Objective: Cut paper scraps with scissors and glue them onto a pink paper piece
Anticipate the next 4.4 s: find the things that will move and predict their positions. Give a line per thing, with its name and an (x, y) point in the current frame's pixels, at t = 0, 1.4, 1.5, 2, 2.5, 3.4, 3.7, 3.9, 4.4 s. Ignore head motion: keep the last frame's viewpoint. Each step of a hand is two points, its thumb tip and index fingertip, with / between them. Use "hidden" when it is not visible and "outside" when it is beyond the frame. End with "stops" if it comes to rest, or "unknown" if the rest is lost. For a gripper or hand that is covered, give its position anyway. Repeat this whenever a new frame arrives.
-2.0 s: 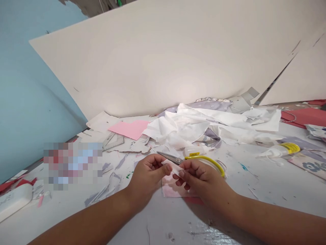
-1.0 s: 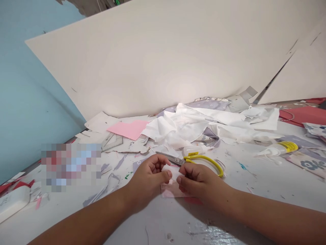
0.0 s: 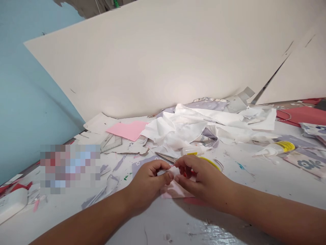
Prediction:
scissors with red and yellow handles: (179, 160) (179, 160) (179, 160) (184, 164) (188, 150) (188, 155) (191, 159) (189, 163) (187, 169)
small white paper scrap: (173, 172) (173, 177) (173, 176) (164, 162) (149, 151) (154, 152) (154, 153) (154, 153) (156, 157)
left hand: (175, 172)/(172, 176) (175, 179)/(174, 190) (175, 179)/(171, 192) (165, 162)/(161, 169) (152, 150)/(151, 156) (155, 154)/(155, 161) (155, 155)/(154, 162) (156, 155)/(155, 161) (159, 160)/(158, 165)
right hand: (178, 174)/(179, 174) (180, 177)/(184, 185) (181, 174)/(183, 183) (198, 173)/(204, 176) (201, 166)/(207, 165) (188, 165)/(199, 168) (191, 186)/(196, 167) (189, 188)/(192, 168) (192, 196)/(192, 176)

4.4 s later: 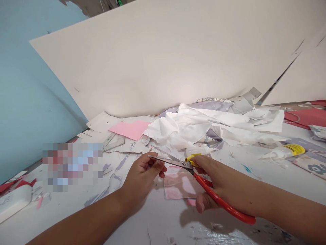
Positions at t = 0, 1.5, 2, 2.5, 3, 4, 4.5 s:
scissors with red and yellow handles: (194, 171) (194, 154) (194, 154) (191, 164) (192, 162) (198, 154) (202, 150)
small white paper scrap: (160, 158) (182, 177) (183, 177) (182, 180) (182, 178) (182, 173) (182, 168)
left hand: (163, 160)/(162, 166) (183, 180)/(177, 187) (184, 179)/(178, 187) (186, 177)/(182, 187) (186, 180)/(183, 186) (180, 180)/(179, 167) (177, 173)/(176, 168)
right hand: (197, 200)/(197, 178) (188, 179)/(192, 172) (190, 175)/(191, 170) (186, 176)/(187, 176) (188, 176)/(187, 171) (190, 169)/(190, 164) (193, 167)/(193, 159)

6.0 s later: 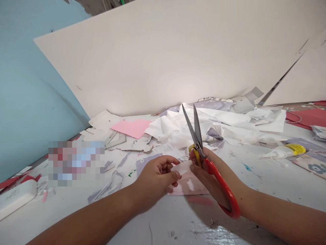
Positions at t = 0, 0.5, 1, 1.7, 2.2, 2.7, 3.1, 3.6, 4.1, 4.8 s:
scissors with red and yellow handles: (201, 152) (198, 155) (201, 151) (196, 164) (196, 165) (200, 162) (196, 165) (194, 169) stops
small white paper scrap: (183, 168) (184, 166) (183, 166) (183, 173) (182, 174) (171, 160) (161, 154) (165, 158) (164, 158) (167, 160)
left hand: (180, 173)/(179, 167) (178, 170)/(176, 170) (181, 171)/(176, 171) (188, 180)/(184, 176) (189, 181)/(183, 177) (175, 162)/(172, 167) (165, 155)/(164, 158) (169, 162)/(168, 164) (167, 162)/(167, 162) (172, 165)/(169, 167)
right hand: (191, 166)/(191, 161) (188, 170)/(189, 161) (190, 165)/(192, 160) (185, 176)/(186, 169) (186, 175)/(187, 169) (196, 191)/(196, 162) (197, 190)/(193, 164) (191, 194)/(194, 170) (193, 194)/(196, 171) (192, 195)/(198, 176)

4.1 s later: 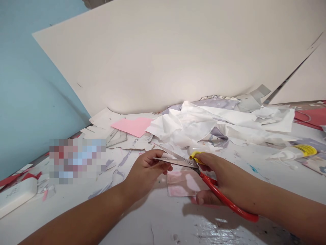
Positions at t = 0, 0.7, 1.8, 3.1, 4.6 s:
scissors with red and yellow handles: (199, 170) (199, 172) (197, 170) (197, 170) (200, 153)
small white paper scrap: (167, 158) (170, 160) (170, 157) (166, 151) (179, 164)
left hand: (170, 162)/(170, 162) (175, 166)/(172, 168) (173, 165)/(172, 166) (172, 157)/(168, 162) (179, 164)/(173, 171)
right hand: (198, 197)/(200, 173) (197, 198)/(203, 178) (195, 186)/(205, 180) (192, 182)/(208, 181) (189, 166)/(201, 174)

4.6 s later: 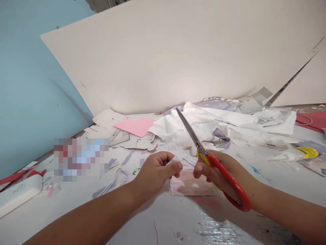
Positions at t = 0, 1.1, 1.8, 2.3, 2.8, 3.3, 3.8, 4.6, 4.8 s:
scissors with red and yellow handles: (203, 152) (214, 144) (215, 144) (215, 146) (205, 151) (212, 154) (210, 154) (212, 155) (211, 158)
small white paper scrap: (182, 163) (188, 164) (188, 164) (188, 165) (187, 172) (187, 167) (188, 171) (190, 173) (186, 170)
left hand: (183, 163)/(177, 170) (186, 167)/(184, 171) (182, 164)/(179, 170) (181, 165)/(179, 174) (183, 174)/(180, 177) (193, 176)/(186, 183) (187, 173)/(181, 180) (188, 174)/(188, 183) (194, 177)/(192, 182)
right hand: (192, 165)/(204, 173) (198, 162)/(206, 162) (198, 161)/(207, 162) (197, 160)/(206, 163) (196, 175)/(202, 177) (193, 169)/(202, 171) (193, 171)/(202, 172) (195, 173)/(201, 174) (194, 176)/(202, 176)

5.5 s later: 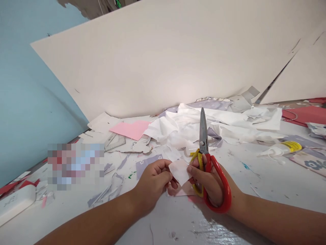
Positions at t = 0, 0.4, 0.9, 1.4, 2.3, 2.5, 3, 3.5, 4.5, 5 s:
scissors with red and yellow handles: (204, 152) (204, 153) (205, 156) (198, 156) (197, 147) (193, 150) (196, 146) (199, 145) (208, 140) (196, 151)
small white paper scrap: (180, 171) (180, 170) (180, 172) (179, 176) (182, 179) (183, 184) (168, 157) (175, 160) (164, 120) (162, 117)
left hand: (175, 176)/(178, 174) (181, 175)/(181, 171) (181, 179)/(181, 170) (178, 168)/(175, 171) (178, 186)/(177, 181) (179, 189)/(180, 184) (171, 159)/(168, 160) (181, 168)/(180, 174) (167, 123)/(165, 131) (164, 119)/(160, 131)
right hand: (189, 166)/(195, 170) (188, 168)/(194, 172) (188, 169)/(194, 172) (186, 174)/(195, 172) (188, 171)/(193, 168) (185, 171)/(192, 171) (184, 159)/(186, 162) (187, 160)/(192, 166) (197, 152)/(195, 156) (208, 162)/(189, 167)

